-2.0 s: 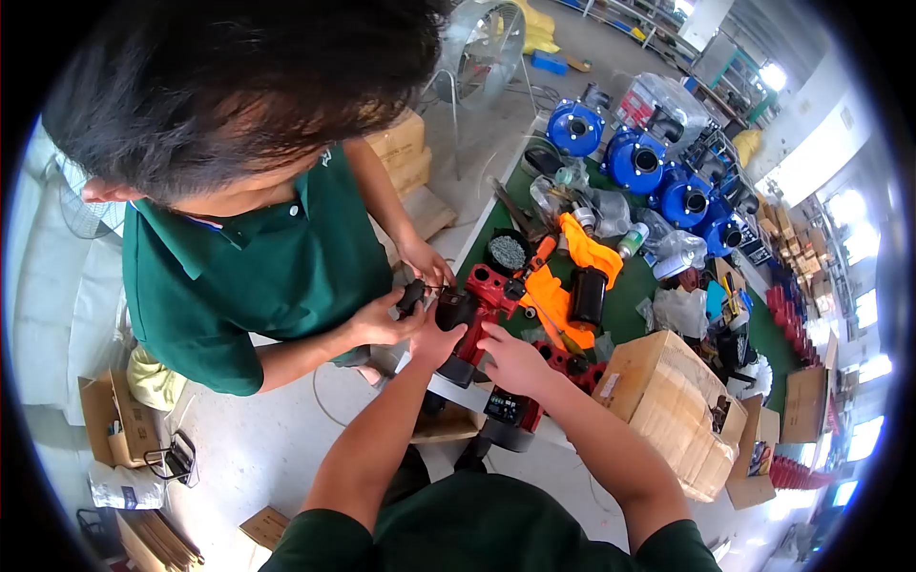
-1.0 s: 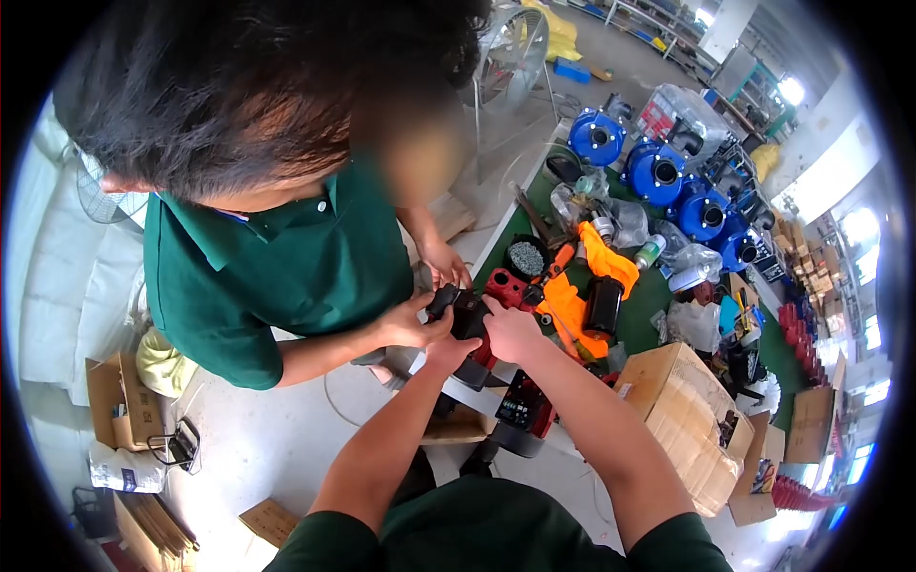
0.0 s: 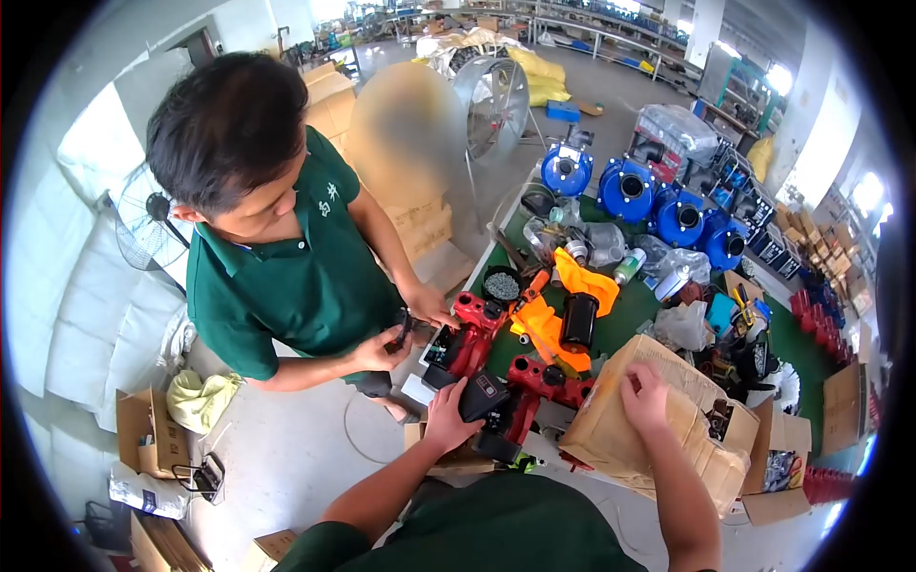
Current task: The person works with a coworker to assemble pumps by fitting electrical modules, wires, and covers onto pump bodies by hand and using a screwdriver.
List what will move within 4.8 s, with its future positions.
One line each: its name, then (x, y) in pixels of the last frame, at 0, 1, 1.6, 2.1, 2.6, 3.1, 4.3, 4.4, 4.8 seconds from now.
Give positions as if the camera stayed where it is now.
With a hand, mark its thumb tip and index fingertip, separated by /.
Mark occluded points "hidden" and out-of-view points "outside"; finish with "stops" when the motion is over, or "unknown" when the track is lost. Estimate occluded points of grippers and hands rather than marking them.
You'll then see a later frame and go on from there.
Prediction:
black plastic pump control cover: (482, 396) (472, 388) (464, 400) (464, 401) (464, 402) (465, 402) (462, 395) (464, 385) (453, 357)
left hand: (482, 422)/(464, 377) (468, 414)/(460, 370) (458, 422)/(455, 379) (457, 425)/(456, 383) (456, 423)/(454, 384) (458, 426)/(455, 385) (459, 419)/(447, 379) (463, 410)/(449, 369) (461, 380)/(439, 350)

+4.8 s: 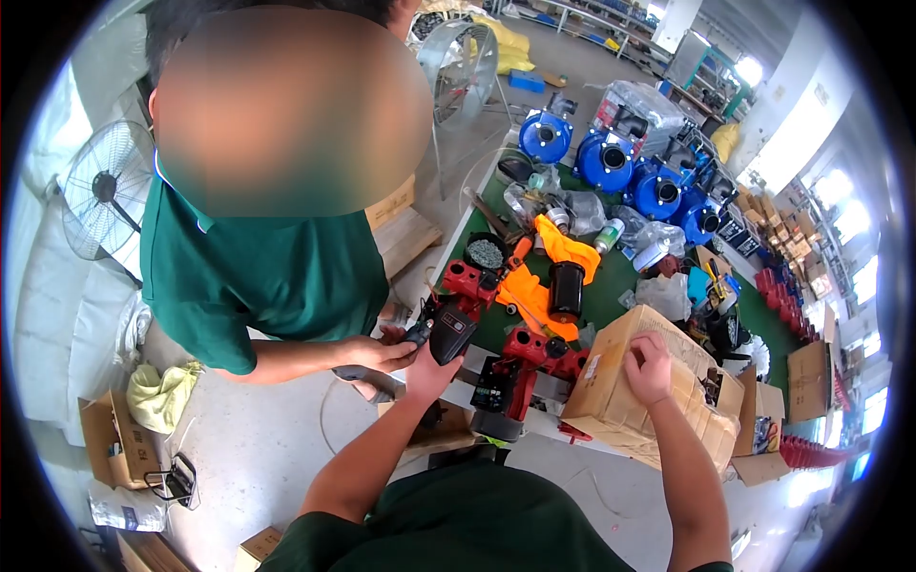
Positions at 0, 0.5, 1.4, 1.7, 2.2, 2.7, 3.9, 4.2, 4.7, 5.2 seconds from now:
black plastic pump control cover: (451, 333) (431, 307) (433, 311) (433, 313) (434, 312) (437, 313) (432, 313) (423, 304) (429, 305) (420, 308)
left hand: (462, 358)/(435, 326) (444, 320)/(407, 304) (444, 326)/(416, 305) (440, 323)/(413, 306) (444, 325)/(406, 308) (439, 324)/(411, 307) (440, 340)/(424, 322) (432, 334)/(412, 313) (420, 323)/(410, 303) (414, 312)/(428, 315)
right hand: (630, 354)/(634, 348) (630, 353)/(633, 347) (630, 354)/(633, 348) (619, 352)/(621, 339) (459, 336)/(455, 320) (469, 359)/(462, 343) (610, 356)/(615, 346) (503, 374)/(506, 360) (468, 378)/(469, 368) (512, 400)/(510, 389)

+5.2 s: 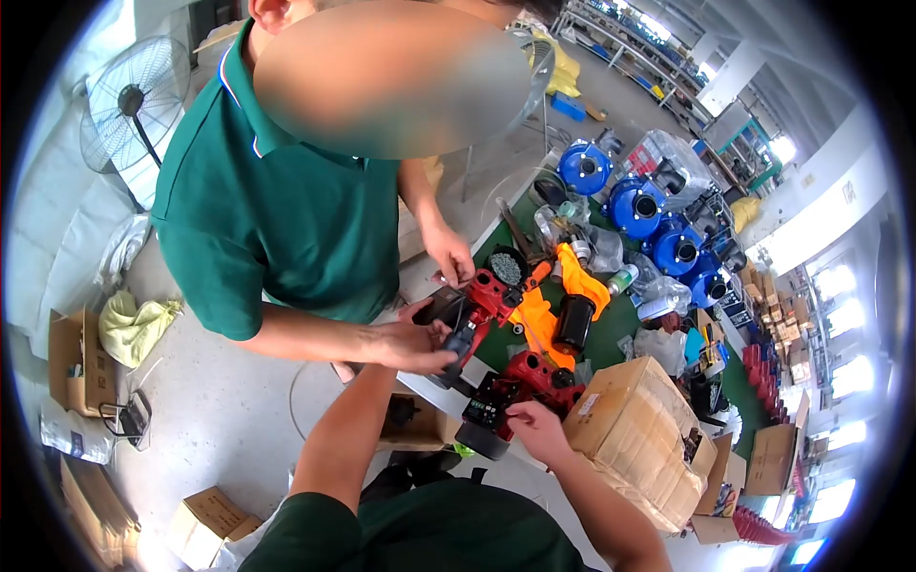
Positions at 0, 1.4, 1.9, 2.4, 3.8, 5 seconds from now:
black plastic pump control cover: (442, 310) (426, 430) stops
left hand: (435, 313)/(450, 319) (415, 426)/(419, 434) (419, 430)/(422, 440) (415, 433)/(417, 438) stops
right hand: (511, 421)/(511, 410) (624, 411)/(625, 404) (624, 412)/(625, 405) (624, 412)/(625, 405) (617, 384)/(620, 376) (618, 385)/(620, 376)

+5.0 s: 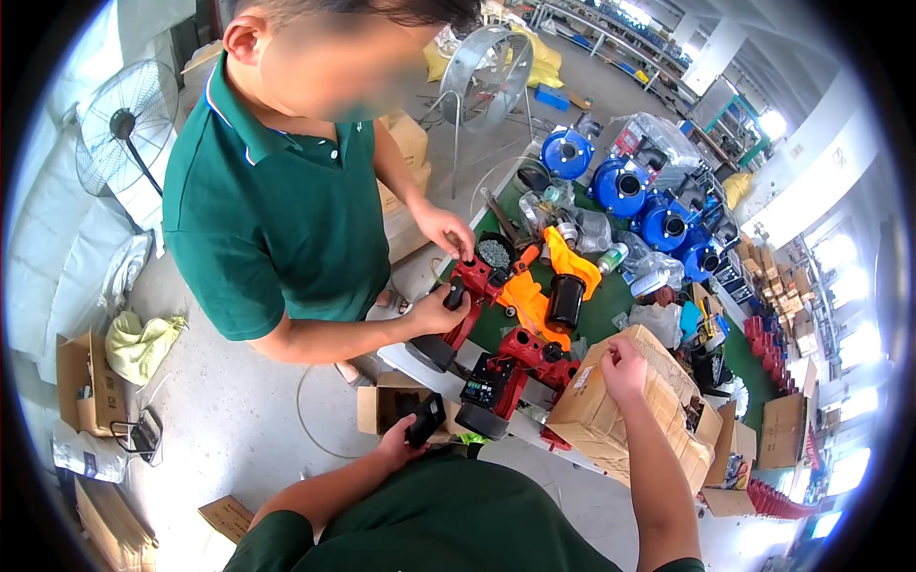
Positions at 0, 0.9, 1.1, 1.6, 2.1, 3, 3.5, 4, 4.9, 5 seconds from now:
black plastic pump control cover: (425, 420) (425, 418) (425, 420) (498, 412) (532, 405) stops
left hand: (412, 415)/(419, 424) (413, 414)/(420, 424) (409, 415)/(416, 423) (493, 442)/(484, 400) (518, 427)/(534, 395) stops

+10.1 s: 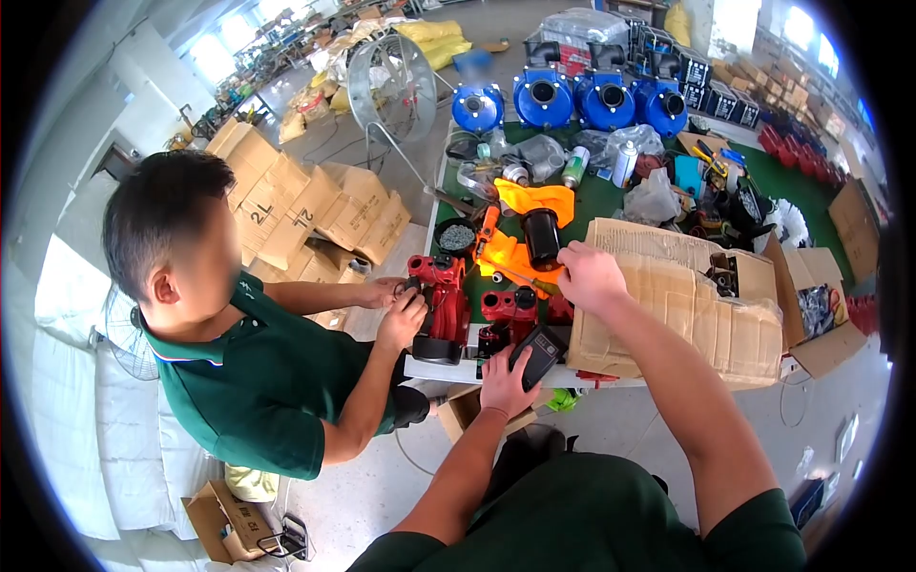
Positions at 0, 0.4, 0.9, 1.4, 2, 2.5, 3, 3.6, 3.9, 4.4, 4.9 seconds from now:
black plastic pump control cover: (538, 356) (536, 356) (537, 356) (537, 357) (537, 356) (537, 356) (492, 361) (470, 360) stops
left hand: (536, 382)/(530, 347) (536, 382)/(530, 346) (536, 382)/(530, 346) (536, 382)/(530, 347) (536, 383)/(530, 346) (536, 382)/(529, 346) (500, 390)/(471, 354) (472, 387)/(455, 353) stops

